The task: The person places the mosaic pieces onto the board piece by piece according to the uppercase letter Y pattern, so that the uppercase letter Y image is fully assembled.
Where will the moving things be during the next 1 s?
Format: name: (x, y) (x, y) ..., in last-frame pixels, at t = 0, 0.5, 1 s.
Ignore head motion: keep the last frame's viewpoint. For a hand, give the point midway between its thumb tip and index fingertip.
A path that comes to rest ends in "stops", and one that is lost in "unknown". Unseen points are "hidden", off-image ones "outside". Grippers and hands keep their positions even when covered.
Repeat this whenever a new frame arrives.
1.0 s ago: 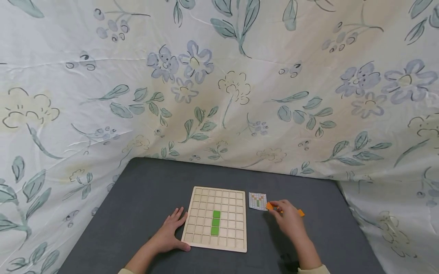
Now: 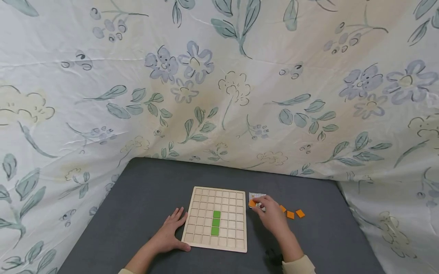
orange square mosaic tile: (252, 204) (242, 206) (232, 205)
right hand: (254, 206) (243, 208) (234, 208)

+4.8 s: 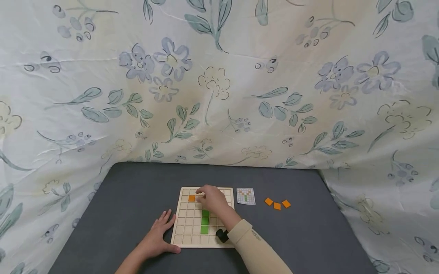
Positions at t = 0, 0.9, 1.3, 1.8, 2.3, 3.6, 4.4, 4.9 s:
orange square mosaic tile: (287, 204) (287, 204) (287, 204) (287, 204) (287, 204) (287, 204) (285, 205) (277, 201)
right hand: (197, 197) (220, 194) (235, 196) (259, 194) (275, 197) (289, 207) (288, 207) (280, 204)

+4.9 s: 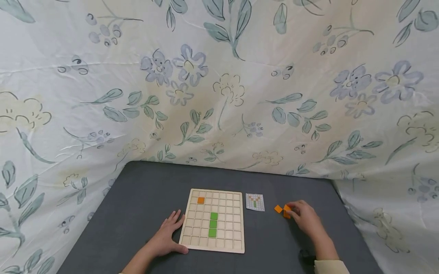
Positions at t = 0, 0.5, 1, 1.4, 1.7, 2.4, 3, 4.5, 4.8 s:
orange square mosaic tile: (287, 208) (276, 204) (267, 204) (260, 204) (255, 204) (243, 204) (235, 203) (213, 206) (209, 208)
right hand: (289, 211) (277, 207) (268, 206) (261, 206) (256, 206) (244, 206) (235, 206) (212, 209) (209, 211)

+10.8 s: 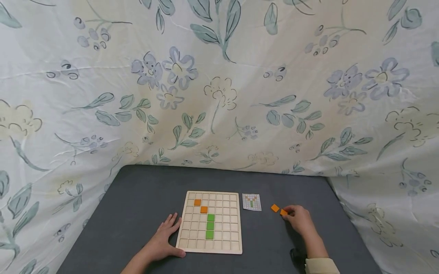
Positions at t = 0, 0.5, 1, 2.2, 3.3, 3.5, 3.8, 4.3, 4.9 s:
orange square mosaic tile: (284, 212) (278, 205) (267, 204) (245, 204) (215, 217) (214, 218) (214, 215) (210, 221) (210, 221)
right hand: (286, 215) (280, 209) (269, 206) (245, 206) (216, 217) (215, 218) (214, 217) (217, 213) (229, 214)

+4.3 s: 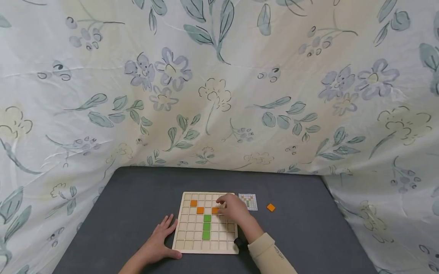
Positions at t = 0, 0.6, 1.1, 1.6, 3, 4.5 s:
orange square mosaic tile: (271, 207) (271, 207) (271, 207) hidden (271, 211) (230, 224)
right hand: (217, 209) (230, 208) (239, 209) (251, 210) (273, 215) (231, 227)

